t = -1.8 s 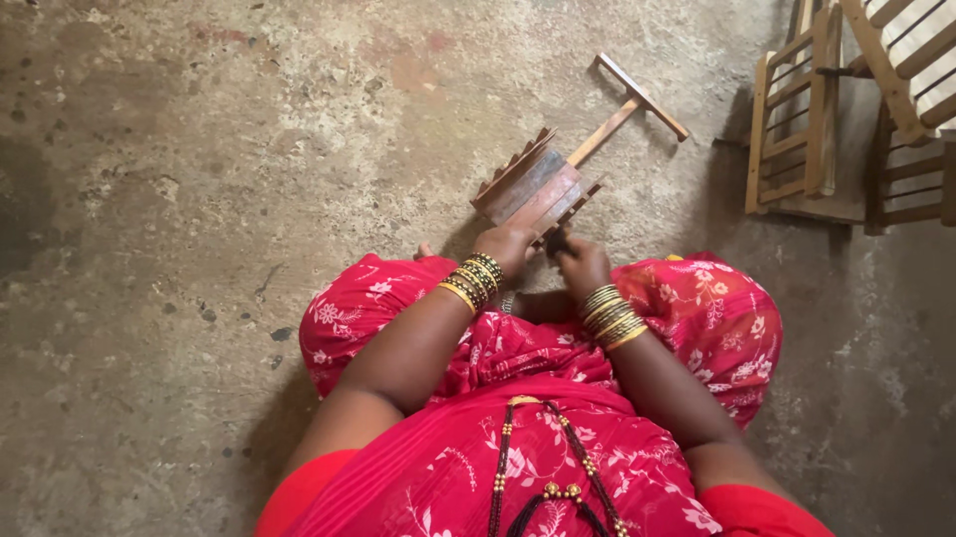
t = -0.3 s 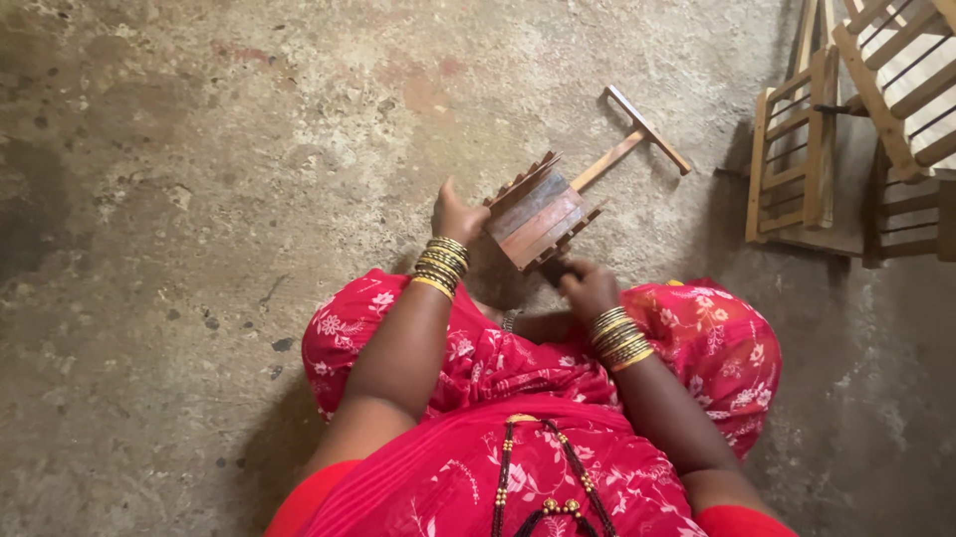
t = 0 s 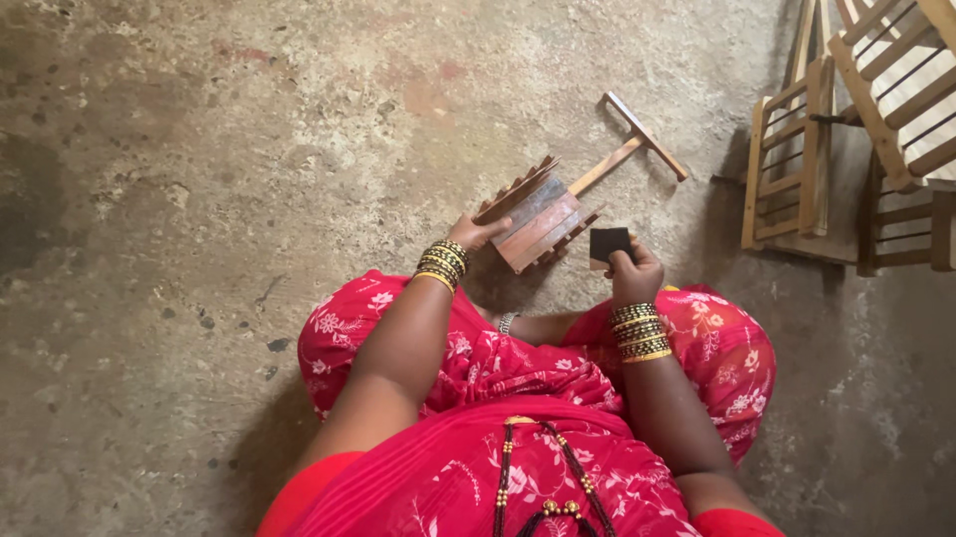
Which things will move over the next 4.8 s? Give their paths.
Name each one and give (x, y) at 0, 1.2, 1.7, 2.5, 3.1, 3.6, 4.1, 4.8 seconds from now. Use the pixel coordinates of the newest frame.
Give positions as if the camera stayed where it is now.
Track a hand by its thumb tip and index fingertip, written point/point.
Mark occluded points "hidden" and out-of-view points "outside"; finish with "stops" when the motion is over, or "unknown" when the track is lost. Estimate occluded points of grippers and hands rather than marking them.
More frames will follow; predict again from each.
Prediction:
small wooden toy cart with T-shaped handle: (544, 213) (568, 216) (578, 212) (562, 217) (571, 208) (575, 228) stops
small black sandpaper piece: (608, 245) (598, 219) (551, 224) (600, 209) (539, 237) (543, 243) (538, 260) (573, 247)
left hand: (513, 220)/(506, 214) (525, 236)/(518, 203) (518, 234)/(518, 204) (521, 240)/(514, 207) (507, 239)/(510, 210) (504, 254)/(526, 221) (514, 246)/(532, 239) (539, 260)/(535, 247)
right hand: (617, 251)/(614, 241) (608, 228)/(614, 227) (552, 236)/(562, 249) (582, 221)/(589, 215) (557, 240)/(555, 233) (561, 249)/(561, 232) (561, 262)/(557, 251) (584, 262)/(579, 249)

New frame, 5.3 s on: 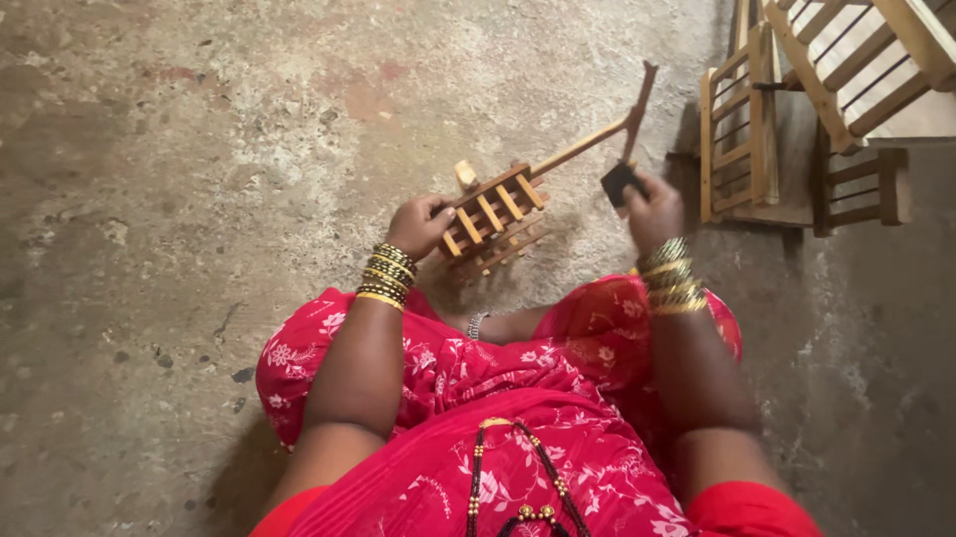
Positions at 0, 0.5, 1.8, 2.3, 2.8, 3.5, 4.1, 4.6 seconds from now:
small wooden toy cart with T-shaped handle: (494, 204) (502, 228) (507, 223) (501, 223) (502, 222) (487, 228) (495, 199) (485, 180)
small black sandpaper piece: (621, 183) (569, 164) (544, 191) (612, 163) (581, 169) (596, 164) (578, 171) (529, 155)
left hand: (452, 214)/(455, 205) (491, 212)/(457, 185) (504, 238)/(470, 180) (501, 239)/(467, 182) (499, 237)/(467, 174) (460, 223)/(434, 206) (456, 210)/(441, 205) (438, 174)/(422, 174)
right hand: (627, 189)/(628, 173) (574, 170)/(580, 154) (569, 182)/(573, 168) (597, 173)/(609, 149) (589, 168)/(598, 144) (601, 168)/(613, 148) (582, 172)/(590, 160) (538, 164)/(536, 148)

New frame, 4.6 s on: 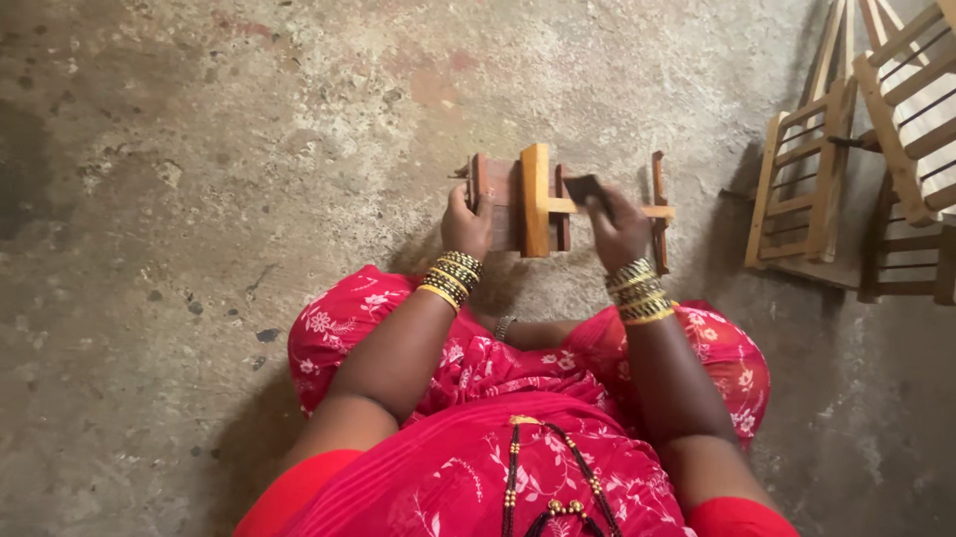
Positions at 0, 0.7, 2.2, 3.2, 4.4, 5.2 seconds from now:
small wooden toy cart with T-shaped handle: (535, 204) (544, 205) (513, 206) (548, 193) (550, 194) (550, 204)
small black sandpaper piece: (584, 189) (533, 269) (517, 137) hidden (527, 245) hidden
left hand: (490, 191)/(474, 187) (495, 188)/(479, 180) (459, 179)/(494, 171) (454, 173)/(495, 173) (514, 194)/(499, 179) (503, 196)/(494, 180)
right hand: (592, 200)/(592, 184) (551, 277)/(535, 271) (523, 143)/(530, 115) (509, 236)/(501, 232) (536, 243)/(532, 244) (593, 177)/(587, 175)

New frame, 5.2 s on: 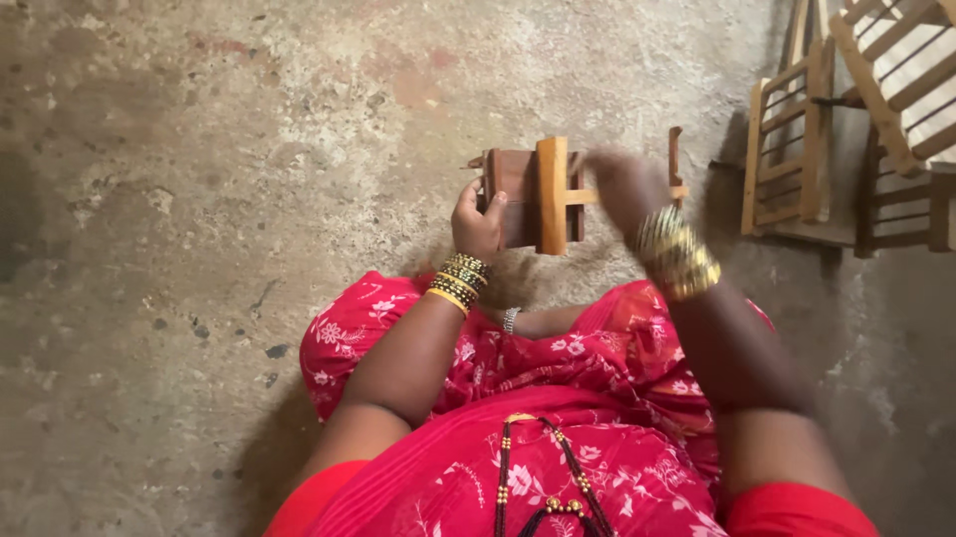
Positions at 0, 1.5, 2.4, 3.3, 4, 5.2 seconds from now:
small black sandpaper piece: hidden (638, 140) (627, 132) (579, 232) (606, 217) (586, 215)
right hand: (589, 166)/(583, 165) (628, 158)/(632, 152) (630, 138)/(638, 131) (592, 230)/(592, 225) (599, 228)/(593, 236) (578, 261)/(566, 254)

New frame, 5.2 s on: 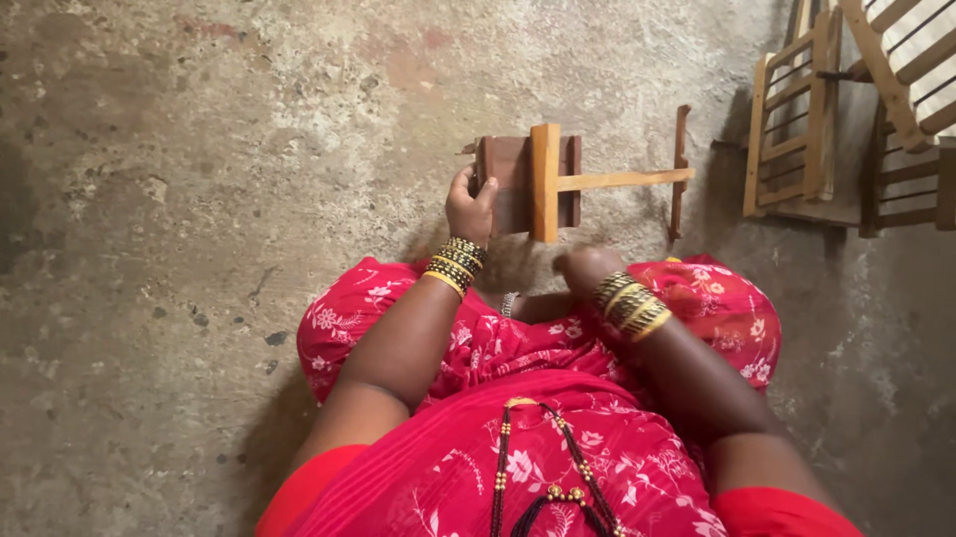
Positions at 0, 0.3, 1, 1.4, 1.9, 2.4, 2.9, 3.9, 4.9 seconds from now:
small wooden toy cart with T-shaped handle: (542, 183) (540, 183) (543, 125) (554, 144) (541, 171) (553, 173) (546, 180) (544, 177) (546, 165)
small black sandpaper piece: (577, 200) (571, 199) (626, 218) (636, 199) (616, 191) (635, 184) (597, 204) (604, 226) (616, 148)
left hand: (493, 180)/(483, 165) (492, 180)/(484, 166) (492, 160)/(472, 125) (560, 215)/(575, 205) (531, 224)/(554, 203) (527, 236)/(537, 192) (511, 203)/(488, 168) (498, 193)/(488, 197) (500, 189)/(489, 194)
right hand: (569, 246)/(558, 239) (579, 219)/(573, 197) (624, 222)/(622, 206) (637, 207)/(634, 192) (619, 199)/(612, 193) (640, 190)/(645, 176) (604, 206)/(599, 192) (606, 239)/(595, 229) (619, 153)/(616, 139)

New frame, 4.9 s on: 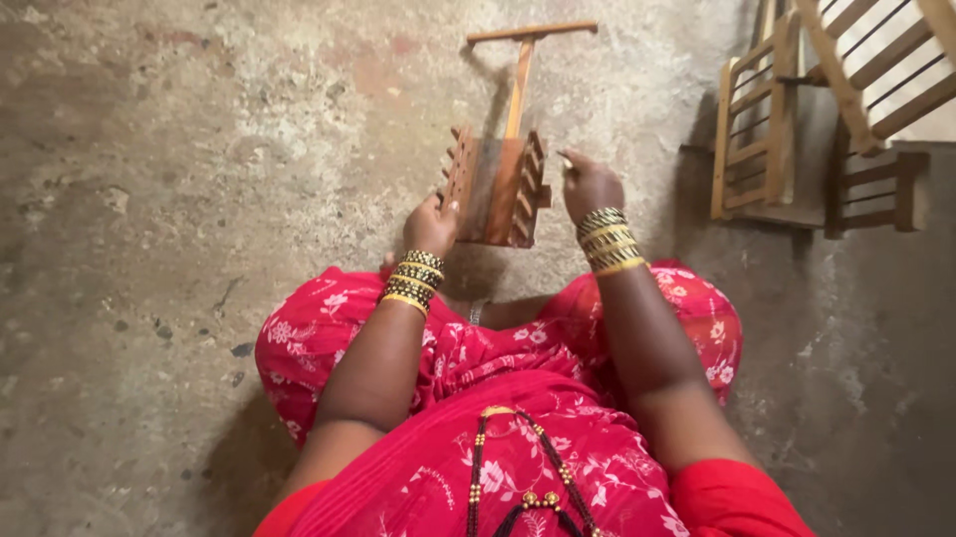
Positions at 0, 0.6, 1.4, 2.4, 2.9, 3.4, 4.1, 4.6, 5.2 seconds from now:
small wooden toy cart with T-shaped handle: (500, 179) (502, 185) (492, 183) (511, 167) (525, 174) (511, 188) (528, 193) stops
small black sandpaper piece: (566, 163) (563, 185) (560, 215) (586, 180) (486, 226) (525, 196) (499, 250) (514, 242) (532, 232)
left hand: (455, 204)/(447, 208) (457, 202)/(447, 199) (454, 199)/(437, 184) (473, 205)/(462, 177) (480, 219)/(481, 195) (478, 234)/(483, 209) stops
right hand: (570, 167)/(566, 153) (575, 214)/(559, 209) (564, 222)/(560, 224) (587, 186)/(591, 172) (511, 214)/(507, 213) (530, 208)/(535, 195) (503, 291)/(503, 251) (530, 253)/(513, 246) (542, 246)/(522, 238)

